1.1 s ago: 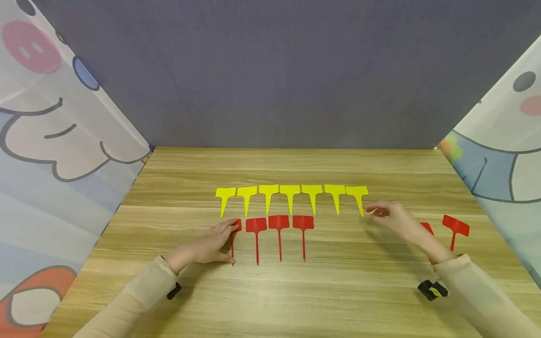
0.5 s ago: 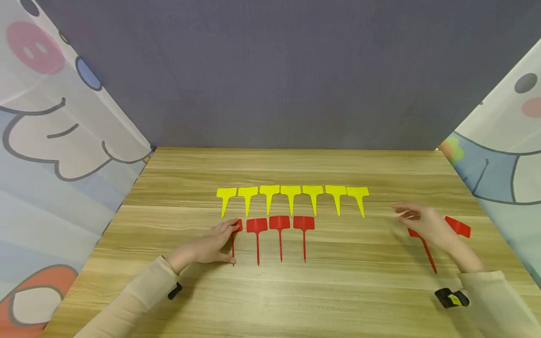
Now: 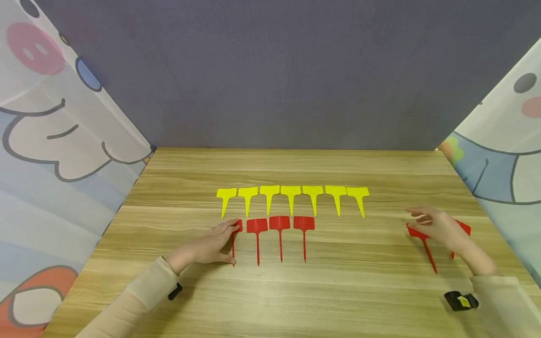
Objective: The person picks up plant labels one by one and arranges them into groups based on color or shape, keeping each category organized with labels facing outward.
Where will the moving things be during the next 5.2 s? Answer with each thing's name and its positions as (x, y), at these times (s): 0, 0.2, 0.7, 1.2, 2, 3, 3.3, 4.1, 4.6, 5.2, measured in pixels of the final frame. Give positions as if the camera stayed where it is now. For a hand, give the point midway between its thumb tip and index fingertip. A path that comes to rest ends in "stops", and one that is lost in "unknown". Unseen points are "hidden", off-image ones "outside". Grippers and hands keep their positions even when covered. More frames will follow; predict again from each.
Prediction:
red T-shaped plant label: (422, 236) (422, 236) (422, 236) (422, 236) (421, 235) (420, 233) (420, 232) (420, 232) (416, 229) (401, 226)
right hand: (415, 221) (418, 223) (420, 228) (422, 231) (424, 234) (424, 233) (424, 232) (423, 231) (417, 227) (405, 219)

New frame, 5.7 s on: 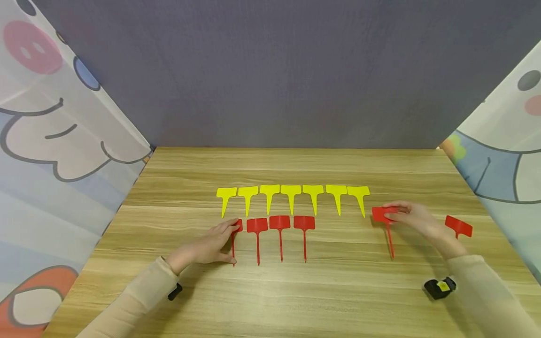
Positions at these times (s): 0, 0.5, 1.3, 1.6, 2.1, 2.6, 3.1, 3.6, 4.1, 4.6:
red T-shaped plant label: (386, 222) (367, 218) (344, 219) (339, 220) (334, 222) (331, 225) stops
right hand: (389, 214) (370, 210) (346, 211) (341, 212) (335, 216) (332, 218) (330, 220) (331, 221) stops

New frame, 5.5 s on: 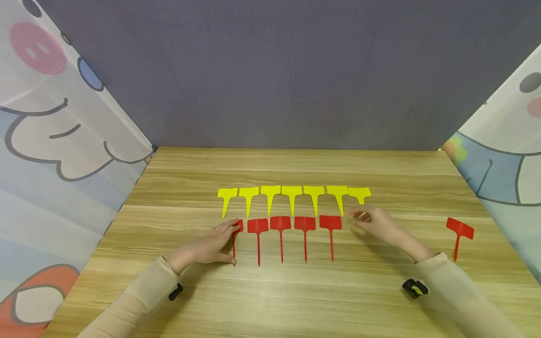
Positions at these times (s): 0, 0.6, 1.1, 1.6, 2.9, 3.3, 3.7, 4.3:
right hand: (355, 221) (387, 220) (413, 218) (433, 217) (452, 224) (455, 225) stops

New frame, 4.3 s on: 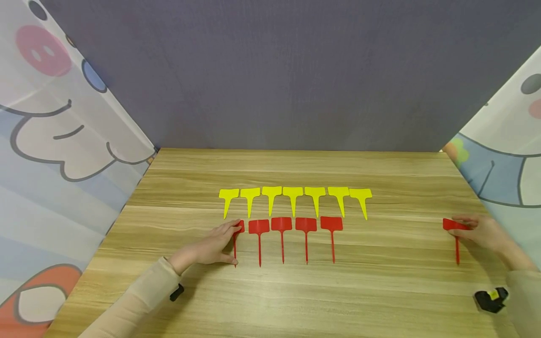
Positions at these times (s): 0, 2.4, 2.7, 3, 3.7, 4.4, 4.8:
red T-shaped plant label: (457, 233) hidden (432, 227) (418, 226) (394, 223) (378, 223) (370, 225)

